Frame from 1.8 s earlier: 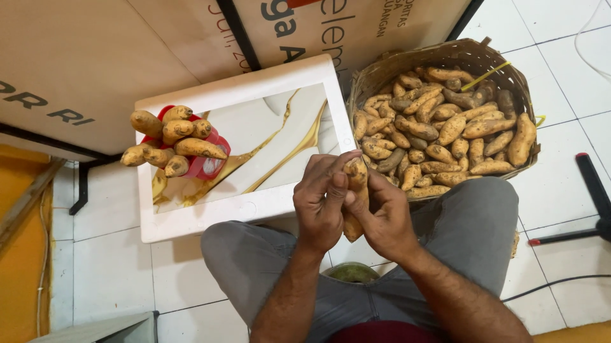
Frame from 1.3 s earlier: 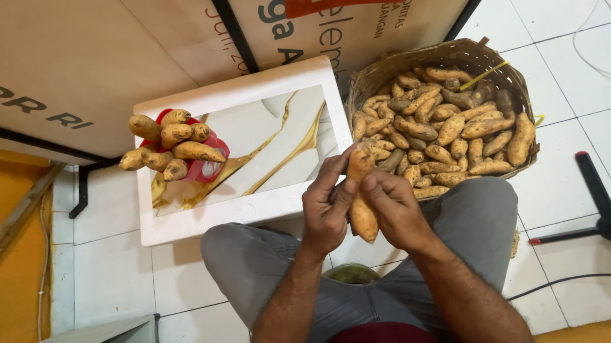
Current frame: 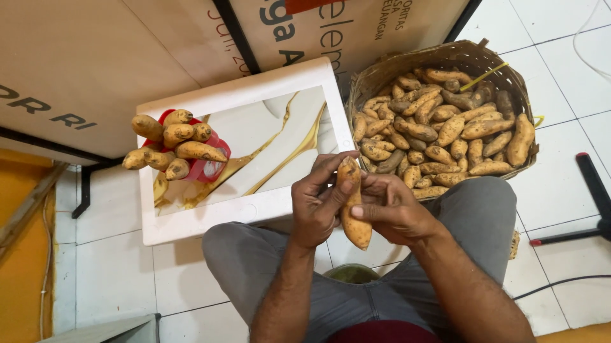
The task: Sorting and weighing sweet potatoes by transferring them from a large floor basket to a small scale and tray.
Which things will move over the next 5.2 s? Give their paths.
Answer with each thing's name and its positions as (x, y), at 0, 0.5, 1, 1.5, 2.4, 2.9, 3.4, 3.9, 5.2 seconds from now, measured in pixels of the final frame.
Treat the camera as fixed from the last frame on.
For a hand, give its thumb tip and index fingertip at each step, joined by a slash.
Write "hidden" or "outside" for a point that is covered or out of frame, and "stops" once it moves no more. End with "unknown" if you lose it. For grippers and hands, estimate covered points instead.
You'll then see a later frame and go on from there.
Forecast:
elongated orange sweet potato: (352, 203) (353, 201) (347, 198) (353, 189) (353, 181) (349, 182) (357, 184) (354, 184) (366, 170)
left hand: (356, 181)/(357, 150) (337, 173)/(348, 149) (334, 167)/(341, 146) (350, 179)/(345, 140) (347, 170)/(353, 139) (357, 180)/(342, 139) (345, 175)/(345, 142) (345, 166)/(348, 144) (367, 186)/(349, 145)
right hand: (351, 213)/(340, 190) (362, 172)/(354, 213) (357, 182)/(335, 181) (367, 172)/(348, 198) (355, 182)/(337, 195) (358, 190)/(340, 178) (372, 168)/(359, 208) (345, 195)/(347, 211) (379, 180)/(351, 167)

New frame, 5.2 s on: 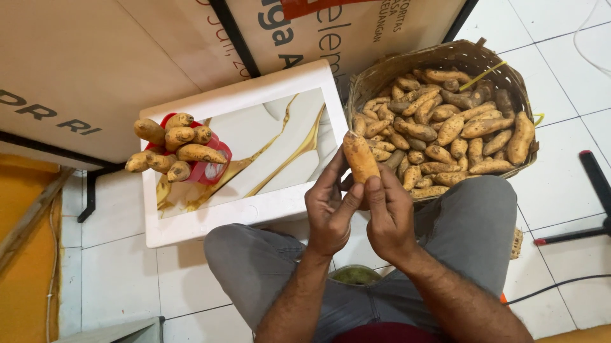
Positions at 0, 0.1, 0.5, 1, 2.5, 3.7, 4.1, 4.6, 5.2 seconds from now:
elongated orange sweet potato: (364, 169) (360, 171) (343, 179) (360, 182) (357, 185) (354, 187) (344, 189) (352, 196) (334, 171)
left hand: (364, 185)/(347, 144) (355, 177)/(343, 143) (325, 161)/(330, 148) (357, 176)/(345, 141) (353, 175)/(347, 132) (342, 168)/(342, 140) (325, 166)/(342, 144) (336, 173)/(347, 156) (333, 169)/(328, 133)
right hand: (376, 178)/(349, 166) (374, 180)/(348, 168) (342, 201)/(331, 176) (367, 166)/(354, 192) (375, 159)/(345, 176) (363, 158)/(343, 180) (341, 173)/(354, 142) (361, 158)/(355, 169) (342, 181)/(346, 155)

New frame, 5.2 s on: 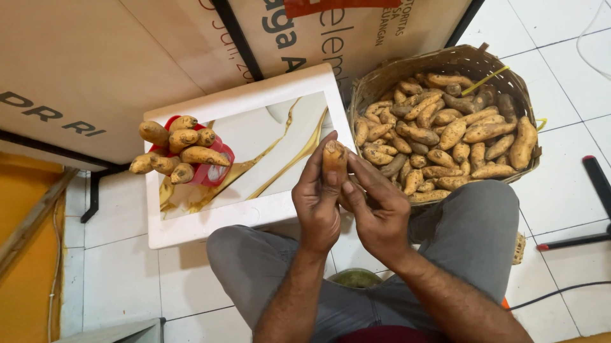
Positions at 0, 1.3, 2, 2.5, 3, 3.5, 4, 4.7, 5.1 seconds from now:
elongated orange sweet potato: (336, 171) (357, 172) (357, 183) (370, 170) (348, 183) (362, 193) (355, 189) (357, 193) (356, 186)
left hand: (336, 170)/(331, 134) (358, 179)/(352, 131) (350, 168)/(357, 141) (380, 195)/(356, 137) (337, 169)/(341, 140) (361, 180)/(358, 151) (351, 166)/(350, 143) (364, 173)/(357, 146) (347, 173)/(355, 142)
right hand: (344, 182)/(348, 155) (376, 171)/(360, 162) (348, 197)/(345, 202) (388, 164)/(357, 176) (356, 202)/(335, 173) (379, 165)/(352, 186) (364, 182)/(349, 169) (374, 169)/(350, 202) (356, 175)/(346, 195)

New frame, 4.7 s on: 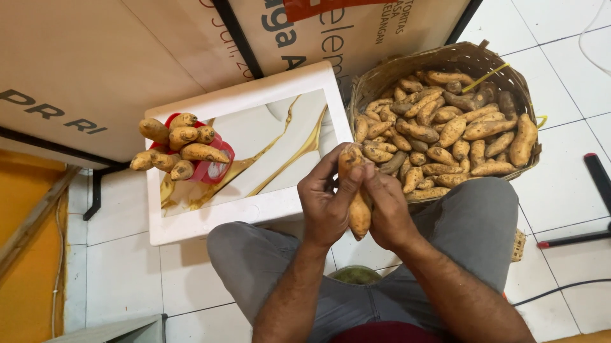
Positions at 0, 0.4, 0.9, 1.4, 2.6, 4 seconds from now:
elongated orange sweet potato: (356, 191) (354, 185) (360, 187) (356, 185) (343, 181) (343, 181)
left hand: (362, 172)/(356, 145) (345, 172)/(353, 141) (366, 190)/(357, 149) (369, 185)/(373, 189) (357, 173)/(362, 164) (355, 171)/(360, 161)
right hand: (373, 168)/(349, 201) (354, 174)/(345, 193) (363, 164)/(373, 134) (379, 171)/(358, 152) (360, 160)/(357, 152) (359, 161)/(361, 157)

